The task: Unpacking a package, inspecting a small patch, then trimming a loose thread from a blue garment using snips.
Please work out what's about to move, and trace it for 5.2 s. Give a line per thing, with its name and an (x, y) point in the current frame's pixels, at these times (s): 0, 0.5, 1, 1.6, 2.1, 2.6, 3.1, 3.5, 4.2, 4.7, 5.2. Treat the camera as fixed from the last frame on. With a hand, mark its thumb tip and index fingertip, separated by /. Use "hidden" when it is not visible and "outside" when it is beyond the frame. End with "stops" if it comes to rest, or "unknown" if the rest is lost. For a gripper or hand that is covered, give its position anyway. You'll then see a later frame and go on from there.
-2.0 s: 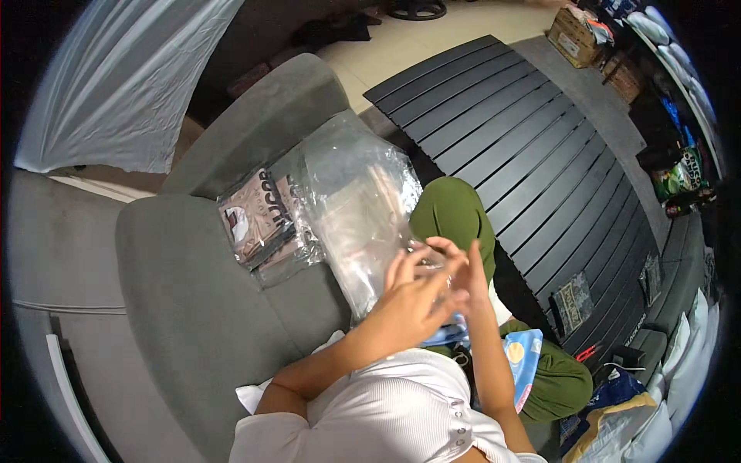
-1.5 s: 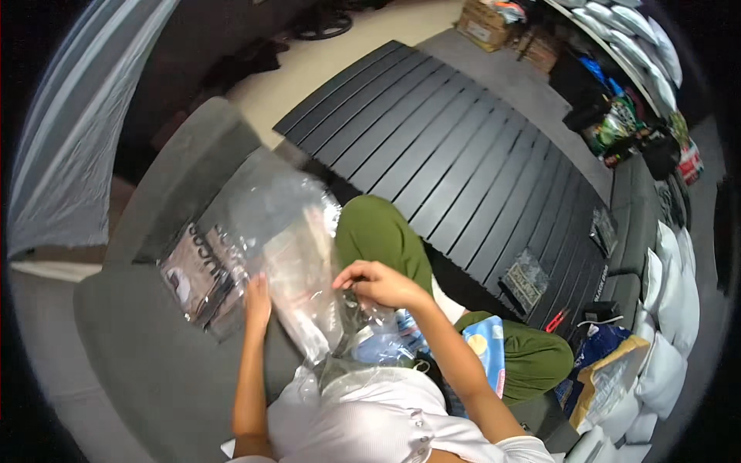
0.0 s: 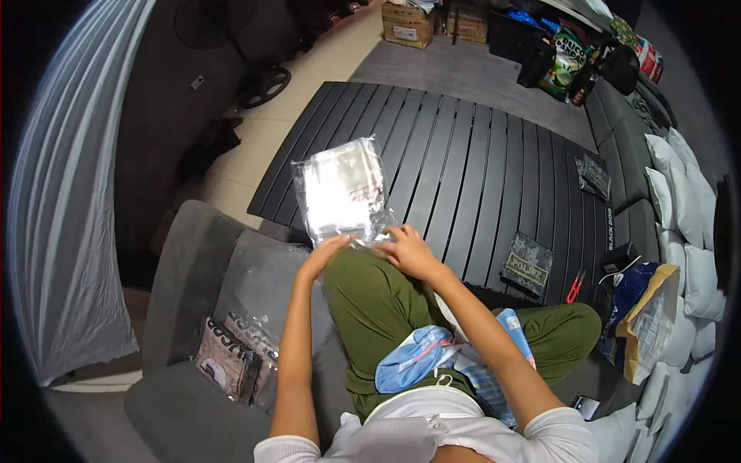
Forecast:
single clear plastic bag: hidden hidden hidden hidden hidden hidden (413, 244) (463, 253) (477, 294) (487, 294) (500, 273)
left hand: (352, 243)/(359, 237) (333, 262)/(321, 247) (322, 232)/(313, 224) (333, 207)/(330, 206) (337, 213)/(334, 209) (339, 211)/(336, 208) (369, 232)/(377, 207) (430, 257)/(431, 247) (473, 301)/(469, 276) (475, 302)/(475, 279) (494, 311)/(504, 297)
right hand: (386, 256)/(379, 242) (406, 270)/(400, 265) (375, 246)/(361, 238) (354, 232)/(347, 220) (353, 212)/(350, 204) (357, 216)/(355, 212) (454, 215)/(442, 213) (499, 263)/(491, 253) (485, 314)/(484, 300) (490, 323)/(492, 316) (478, 320)/(486, 288)

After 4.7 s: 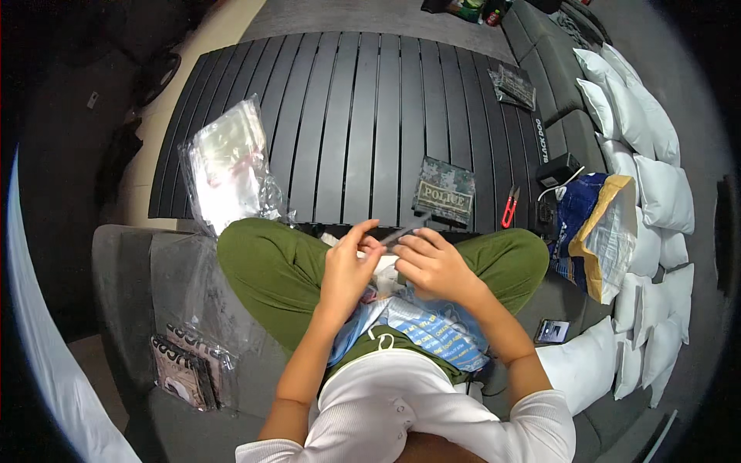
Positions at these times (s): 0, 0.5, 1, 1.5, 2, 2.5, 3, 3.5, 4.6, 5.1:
single clear plastic bag: (394, 237) (400, 211) (389, 204) (425, 215) (414, 204) (421, 203) (428, 202) (420, 197) (435, 196) (451, 179)
left hand: (381, 250)/(375, 224) (401, 258)/(408, 240) (413, 283)/(426, 269) (414, 300)/(420, 287) (415, 271)/(411, 235) (400, 274)/(408, 273) (374, 234)/(391, 233) (352, 215)/(360, 210) (366, 205)/(400, 210) (401, 190)/(413, 188)
right hand: (406, 269)/(406, 262) (391, 269)/(389, 231) (391, 259)/(391, 221) (393, 247)/(430, 196) (480, 223)/(431, 189) (474, 212)/(442, 185) (476, 218)/(451, 200) (454, 219)/(426, 216) (438, 236)/(424, 235) (470, 206)/(450, 194)

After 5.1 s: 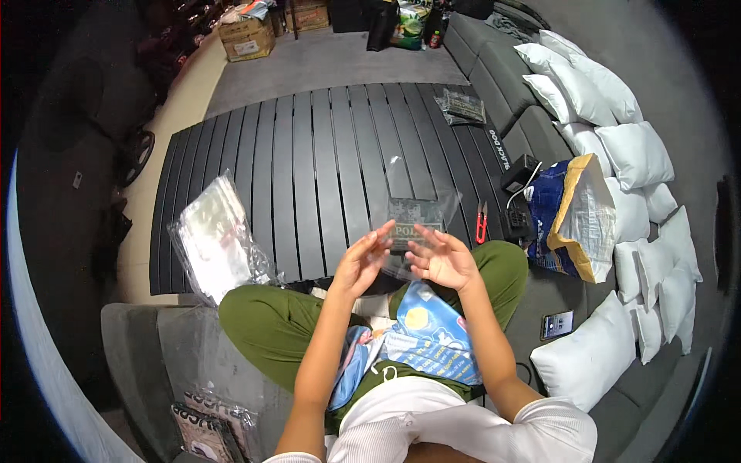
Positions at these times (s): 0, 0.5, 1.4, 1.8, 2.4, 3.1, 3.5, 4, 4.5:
single clear plastic bag: (415, 214) (408, 201) (402, 172) (392, 167) (402, 160) (387, 166) (387, 167) (386, 176) (393, 183)
left hand: (371, 235)/(382, 231) (376, 214)/(381, 205) (380, 202)/(377, 193) (377, 202)/(375, 193) (373, 200)/(366, 184) (374, 206)/(366, 188) (377, 207)/(372, 192) (380, 204)/(381, 200) (383, 206)/(381, 205)
right hand: (438, 234)/(418, 227) (429, 197)/(426, 185) (419, 186)/(419, 180) (421, 187)/(421, 180) (419, 186)/(419, 180) (419, 183)/(414, 179) (418, 182)/(414, 179) (416, 185)/(413, 184) (422, 193)/(420, 189)

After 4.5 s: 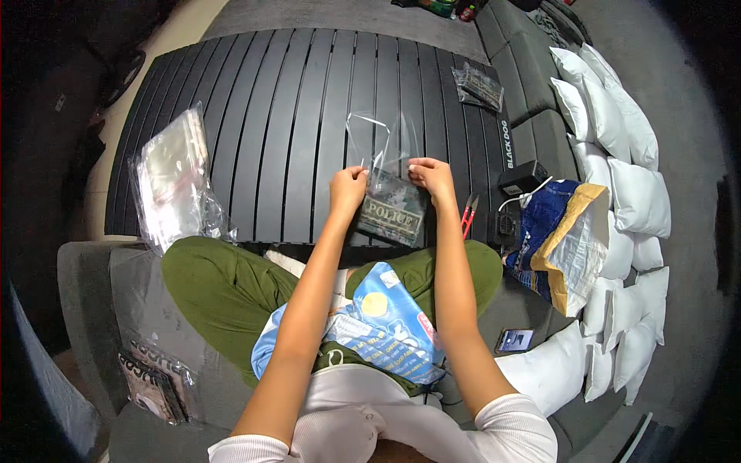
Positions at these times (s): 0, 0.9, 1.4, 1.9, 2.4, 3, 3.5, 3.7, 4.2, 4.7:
single clear plastic bag: (382, 148) (391, 165) (396, 164) (396, 159) (396, 166) (394, 164) (394, 163) (394, 163) (400, 165) (405, 166)
folded camouflage POLICE cloth: (393, 208) (391, 206) (390, 202) (387, 200) (386, 202) (386, 199) (387, 200) (388, 201) (389, 193) (395, 187)
left hand: (364, 172)/(363, 170) (403, 249)/(414, 228) (405, 241)/(416, 219) (406, 235)/(415, 213) (404, 236)/(414, 213) (415, 231)/(419, 203) (415, 223)/(414, 198) (416, 223)/(414, 196) (420, 228)/(418, 202) (376, 227)/(388, 215)
right hand: (411, 167)/(410, 162) (425, 186)/(432, 173) (428, 193)/(436, 183) (425, 191)/(430, 186) (425, 193)/(430, 190) (424, 192)/(425, 186) unknown

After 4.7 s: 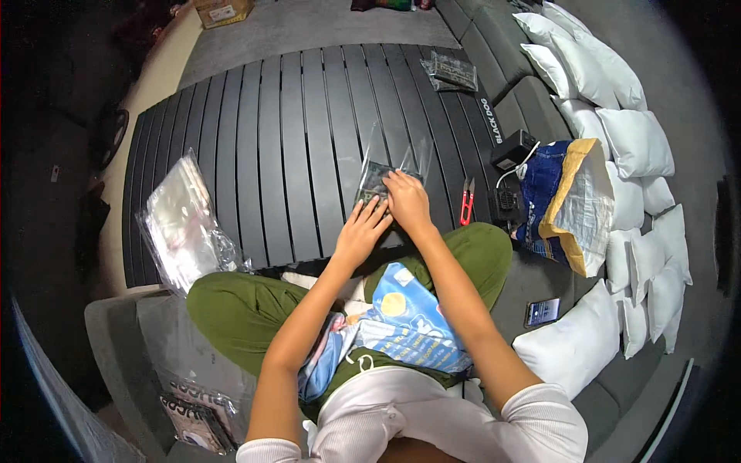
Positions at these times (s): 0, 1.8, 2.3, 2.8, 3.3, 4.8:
single clear plastic bag: (394, 166) (393, 172) (393, 169) (395, 176) (390, 188) (358, 214)
folded camouflage POLICE cloth: (388, 188) (393, 184) (392, 176) (395, 176) (390, 193) (358, 218)
left hand: (379, 229)/(388, 216) (410, 214)/(411, 183) (405, 204)/(408, 177) (378, 223)/(380, 201) (356, 182)/(357, 173) (331, 191)/(341, 185)
right hand: (387, 193)/(384, 178) (407, 213)/(398, 195) (401, 212)/(394, 197) (422, 207)/(427, 183) (429, 184)/(427, 177) (376, 187)/(371, 191)

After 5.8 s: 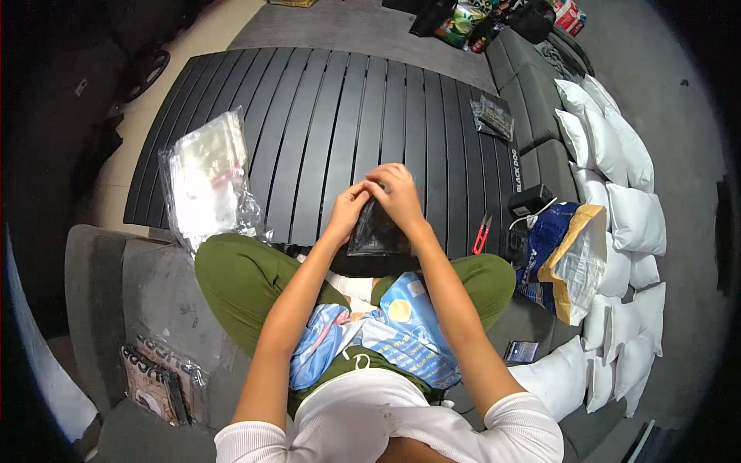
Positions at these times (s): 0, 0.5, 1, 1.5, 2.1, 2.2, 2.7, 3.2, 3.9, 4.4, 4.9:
single clear plastic bag: (380, 222) (379, 225) (380, 224) (381, 228) (383, 222) (383, 219) (392, 221) (386, 216) (391, 219) (389, 223) (383, 207)
folded camouflage POLICE cloth: (380, 226) (379, 228) (380, 227) (380, 231) (383, 226) (383, 223) (392, 223) (385, 217) (391, 221) (388, 224) (383, 210)
thin adhesive backing strip: hidden hidden hidden hidden (399, 185) (415, 176) (446, 172) (428, 173) (443, 167) (460, 182) (478, 197)
left hand: (369, 190)/(375, 183) (373, 193)/(378, 187) (375, 191)/(380, 183) (371, 195)/(375, 190) (376, 191)/(383, 184) (374, 186)/(381, 179) (365, 190)/(371, 183) (369, 198)/(364, 179) (371, 204)/(370, 186) (369, 199)/(364, 181) (374, 198)/(370, 168)
right hand: (370, 184)/(372, 178) (378, 182)/(381, 180) (386, 184)/(386, 179) (379, 191)/(381, 185) (413, 175)/(414, 176) (433, 170)/(431, 172) (503, 182)/(499, 181) (419, 169)/(415, 176) (422, 166)/(423, 170) (465, 175)/(487, 170) (403, 199)/(401, 186)

